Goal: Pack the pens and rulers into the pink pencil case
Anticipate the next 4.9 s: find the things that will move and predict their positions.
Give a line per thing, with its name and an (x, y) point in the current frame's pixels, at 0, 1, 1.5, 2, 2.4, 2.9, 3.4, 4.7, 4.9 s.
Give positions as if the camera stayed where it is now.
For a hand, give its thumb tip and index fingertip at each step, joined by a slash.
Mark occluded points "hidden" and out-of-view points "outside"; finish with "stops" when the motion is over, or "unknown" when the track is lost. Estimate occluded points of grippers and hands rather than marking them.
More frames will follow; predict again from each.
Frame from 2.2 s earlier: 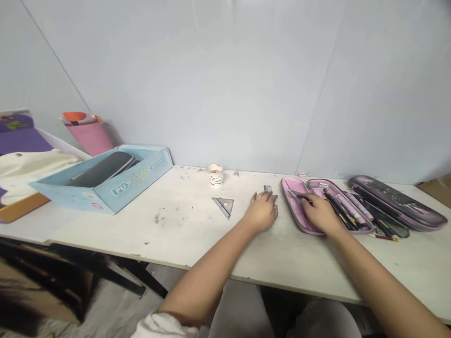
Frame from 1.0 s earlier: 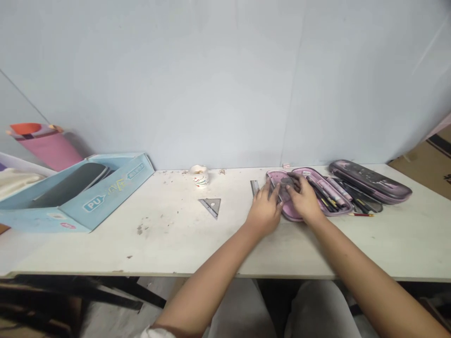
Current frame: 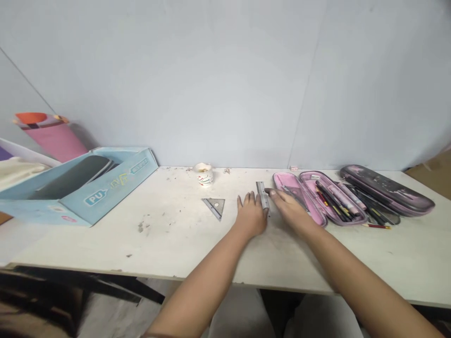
pink embossed pencil case: (319, 198) (319, 198) (319, 198) (319, 198) (319, 198) (319, 198) (319, 198) (290, 197) (286, 190)
clear straight ruler: (263, 197) (267, 180) (292, 193) (295, 203) (295, 203) (295, 203) (295, 203) hidden hidden
small clear triangle ruler: (215, 207) (215, 207) (215, 207) (215, 207) (218, 210) (227, 212) (292, 196) hidden hidden
left hand: (267, 209)/(259, 195) (282, 204)/(274, 180) (322, 223)/(313, 196) (256, 204)/(259, 196) (213, 218)/(218, 211) (222, 219)/(226, 210) (274, 209)/(284, 199) (317, 201)/(306, 178) (310, 188)/(290, 179)
right hand: (273, 191)/(265, 191) (274, 187)/(266, 180) (314, 191)/(302, 195) (312, 200)/(305, 198) (255, 205)/(253, 202) (230, 212)/(230, 200) (305, 194)/(307, 187) (336, 179)/(311, 179) (333, 181)/(311, 177)

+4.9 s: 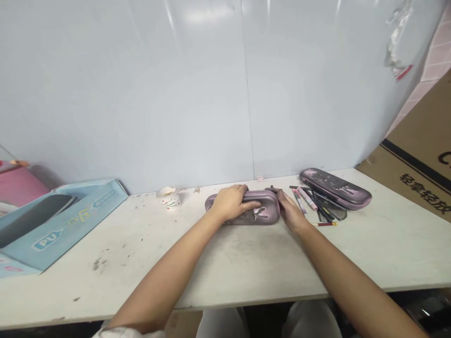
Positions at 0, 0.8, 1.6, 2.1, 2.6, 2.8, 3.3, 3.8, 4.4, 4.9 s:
pink embossed pencil case: (243, 207) (214, 220) (208, 220) (213, 225) (227, 239) (227, 245) (228, 244) (230, 233) (340, 257) (333, 243)
left hand: (258, 202)/(246, 195) (229, 212)/(215, 209) (207, 209)/(201, 211) (222, 221)/(212, 216) (244, 250)/(230, 228) (238, 244)/(231, 233) (202, 242)/(212, 235) (174, 225)/(198, 213) (384, 248)/(373, 224) (300, 246)/(308, 221)
right hand: (278, 192)/(265, 190) (263, 226)/(265, 227) (230, 234)/(234, 235) (263, 239)/(263, 235) (259, 221)/(261, 228) (227, 233)/(230, 242) (233, 243)/(242, 235) (243, 246)/(250, 233) (354, 281)/(363, 237) (368, 283)/(377, 244)

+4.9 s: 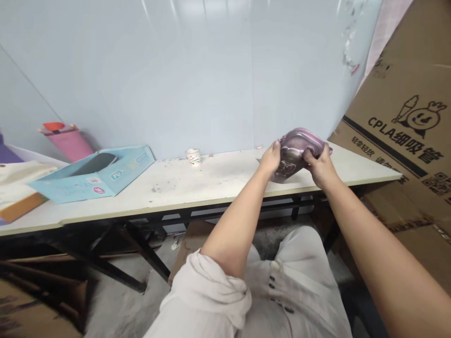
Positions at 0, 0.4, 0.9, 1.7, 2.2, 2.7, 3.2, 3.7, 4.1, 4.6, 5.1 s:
pink embossed pencil case: (296, 155) (266, 160) (186, 164) (173, 174) stops
pink embossed pencil case: (310, 150) (310, 150) (310, 150) (310, 150) (305, 147) (304, 149) (291, 151) (264, 157) (256, 148) (233, 146) (237, 153)
long clear triangle ruler: (261, 162) (261, 162) (261, 162) (261, 162) (261, 162) (261, 162) (255, 157) (228, 162) (224, 161) hidden hidden
black pen: (270, 158) (270, 158) (270, 158) (270, 158) (270, 158) (270, 158) (266, 151) (239, 155) (228, 154) hidden hidden
bunch of assorted pens: (295, 160) (295, 160) (295, 160) (295, 160) (295, 160) (293, 153) (280, 154) (250, 159) (246, 159) (244, 150) (244, 150)
left hand: (278, 143)/(284, 142) (256, 183)/(251, 153) (188, 185)/(176, 165) (179, 180)/(171, 175) (253, 166)/(248, 160) (307, 164)/(300, 151) (292, 163)/(289, 156) (261, 169)/(260, 162) (248, 150)/(247, 149) (233, 150)/(228, 141) (239, 154)/(239, 143)
right hand: (305, 152)/(312, 144) (275, 156)/(278, 156) (192, 163)/(199, 158) (202, 175)/(201, 176) (304, 146)/(303, 148) (310, 143)/(313, 140) (290, 153)/(298, 148) (260, 161)/(269, 154) (256, 156)/(262, 141) (249, 149)/(252, 142) (251, 149)/(254, 147)

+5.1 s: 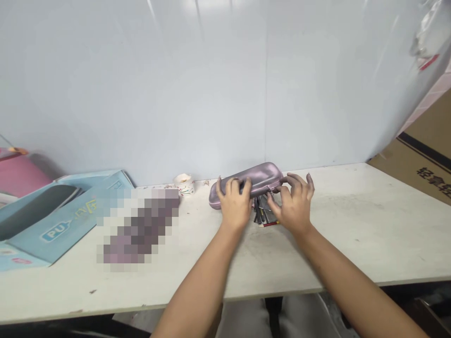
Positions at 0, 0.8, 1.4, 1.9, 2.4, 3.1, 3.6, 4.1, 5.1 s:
pink embossed pencil case: (246, 184) (243, 186) (251, 186) (268, 169) (244, 179) (256, 195) (253, 193) (249, 185) (242, 173)
bunch of assorted pens: (264, 210) (264, 210) (264, 210) (264, 210) (278, 215) (282, 213) (278, 213) (266, 211) (270, 211)
left hand: (250, 196)/(250, 179) (248, 198)/(251, 182) (247, 199)/(253, 183) (258, 189)/(250, 175) (237, 178)/(238, 174) (248, 185)/(250, 183) (247, 185)/(246, 180) unknown
right hand: (270, 194)/(275, 191) (273, 196)/(272, 194) (291, 185)/(292, 187) (282, 192)/(283, 194) (278, 198)/(278, 189) (278, 195)/(273, 188) (277, 197)/(274, 195) (264, 206)/(261, 203) (270, 198)/(270, 202)

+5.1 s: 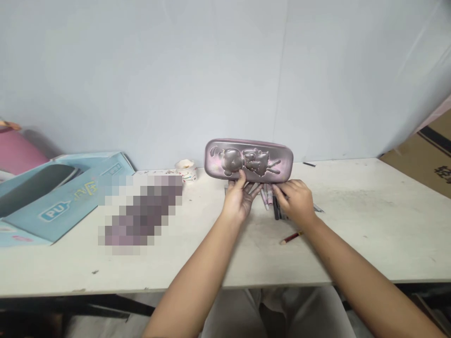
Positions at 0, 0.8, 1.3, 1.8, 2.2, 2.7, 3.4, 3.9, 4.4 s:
pink embossed pencil case: (249, 161) (323, 169) (366, 195) (376, 198) (383, 201) stops
bunch of assorted pens: (276, 203) (283, 191) (283, 191) (283, 191) (281, 191) (278, 195) (277, 201) (279, 200) (287, 201)
pale pink marker: (269, 195) (269, 195) (269, 195) (269, 195) (269, 195) (269, 195) (270, 189) (270, 184) (275, 197)
left hand: (245, 171)/(242, 170) (353, 164)/(325, 158) (355, 186)/(333, 170) (377, 221)/(368, 207) (322, 225)/(318, 204) (280, 217)/(281, 211) (281, 215)/(280, 213) (278, 196)/(271, 191) (275, 192)/(281, 208)
right hand: (277, 189)/(276, 194) (372, 188)/(372, 186) (438, 193)/(434, 194) (374, 215)/(363, 205) (374, 207)/(371, 201) (284, 191)/(284, 189) (260, 182)/(271, 184) (269, 178)/(272, 186) (271, 180)/(267, 183)

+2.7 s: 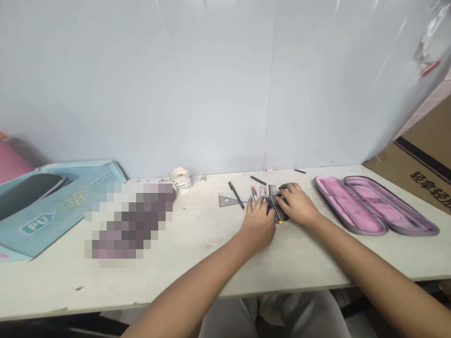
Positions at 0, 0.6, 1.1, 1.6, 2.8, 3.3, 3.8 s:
bunch of assorted pens: (271, 202) (271, 208) (273, 207) (280, 208) (272, 210) stops
pale pink marker: (262, 193) (263, 192) (264, 191) (268, 204) (260, 201) (234, 206) (238, 194)
left hand: (274, 224)/(275, 217) (275, 221)/(274, 219) (271, 202)/(265, 198) (268, 199)/(274, 214) (264, 197)/(267, 209) (231, 190)/(233, 192) (240, 191)/(242, 190)
right hand: (277, 197)/(277, 195) (255, 189)/(265, 190) (263, 185)/(266, 193) (264, 187)/(261, 189) (263, 197)/(263, 188) (246, 185)/(248, 181) (256, 180)/(258, 180)

